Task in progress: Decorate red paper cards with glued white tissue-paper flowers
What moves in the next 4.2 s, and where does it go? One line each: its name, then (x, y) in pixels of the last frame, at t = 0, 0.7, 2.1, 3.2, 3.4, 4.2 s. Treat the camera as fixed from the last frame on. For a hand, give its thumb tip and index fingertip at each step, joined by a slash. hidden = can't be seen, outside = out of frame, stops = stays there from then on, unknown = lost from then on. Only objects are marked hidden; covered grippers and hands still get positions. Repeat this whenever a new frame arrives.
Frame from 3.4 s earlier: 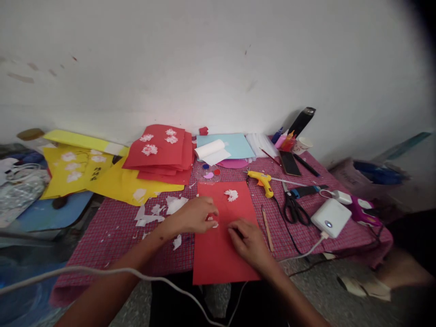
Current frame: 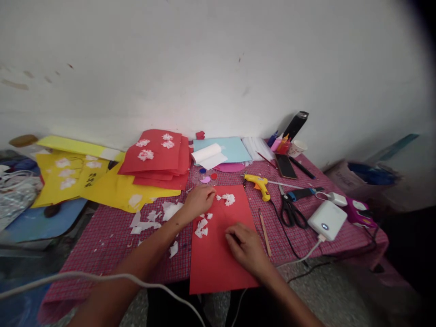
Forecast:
left hand: (212, 194)/(215, 197) (217, 198)/(217, 201) (222, 198)/(222, 199) (208, 216)/(205, 217) (209, 218)/(204, 218) (211, 211)/(209, 213)

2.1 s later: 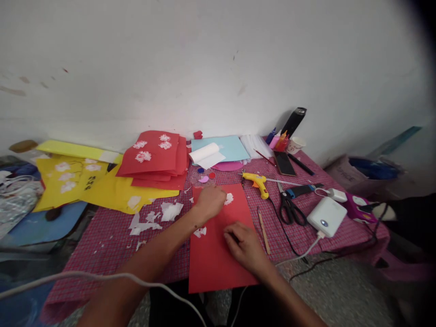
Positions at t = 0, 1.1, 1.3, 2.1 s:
left hand: (220, 198)/(220, 198) (206, 216)/(203, 217) (207, 218)/(202, 218) (208, 210)/(207, 213)

